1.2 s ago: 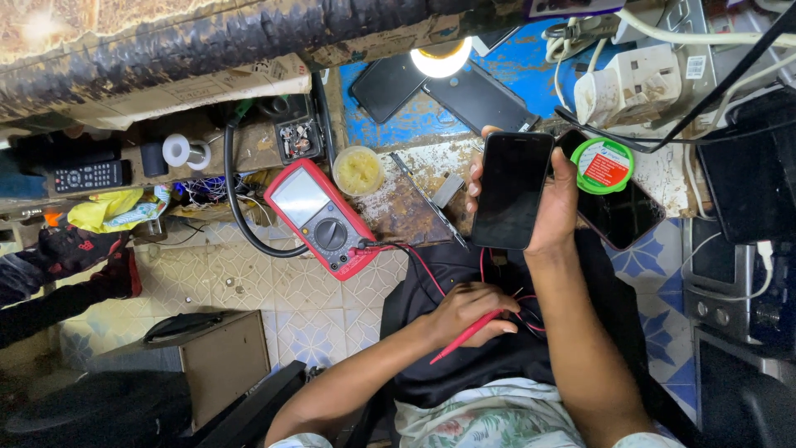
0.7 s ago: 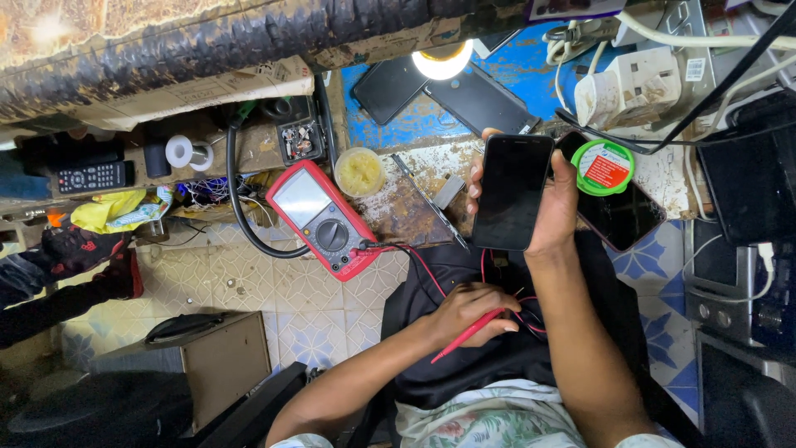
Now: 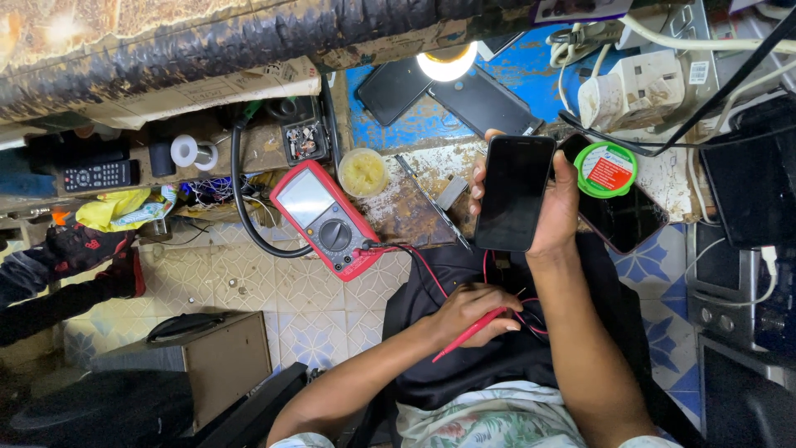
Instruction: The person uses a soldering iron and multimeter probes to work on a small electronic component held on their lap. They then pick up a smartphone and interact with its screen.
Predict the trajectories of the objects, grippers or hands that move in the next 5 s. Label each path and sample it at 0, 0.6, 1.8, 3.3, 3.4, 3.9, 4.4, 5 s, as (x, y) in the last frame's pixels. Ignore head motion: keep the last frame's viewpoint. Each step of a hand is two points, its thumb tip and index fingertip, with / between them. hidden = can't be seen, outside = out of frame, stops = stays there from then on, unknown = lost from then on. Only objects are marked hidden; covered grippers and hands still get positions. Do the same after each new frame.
right hand: (562, 156)/(486, 134) (560, 152)/(486, 135) (564, 174)/(503, 135) (553, 164)/(491, 148) stops

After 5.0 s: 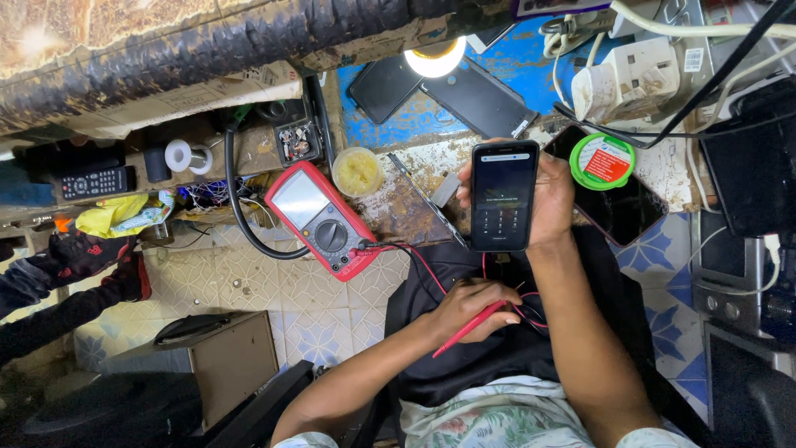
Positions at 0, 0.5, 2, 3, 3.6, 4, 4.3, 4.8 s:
black smartphone with keypad lock screen: (504, 195) (503, 197) (504, 196) (529, 221) (515, 211) (525, 248) (538, 273) (524, 251)
red multimeter probe: (470, 326) (470, 326) (470, 326) (469, 339) (470, 355) (478, 351) stops
left hand: (520, 316)/(523, 301) (520, 317)/(523, 300) (520, 315)/(525, 300) (514, 341)/(514, 319) (520, 351)/(524, 334) (525, 346)/(529, 330) stops
right hand: (547, 157)/(485, 143) (546, 157)/(485, 144) (545, 159)/(481, 147) (584, 171)/(510, 149) (573, 174)/(508, 163) (612, 225)/(512, 194) (638, 249)/(521, 213) (543, 241)/(498, 213)

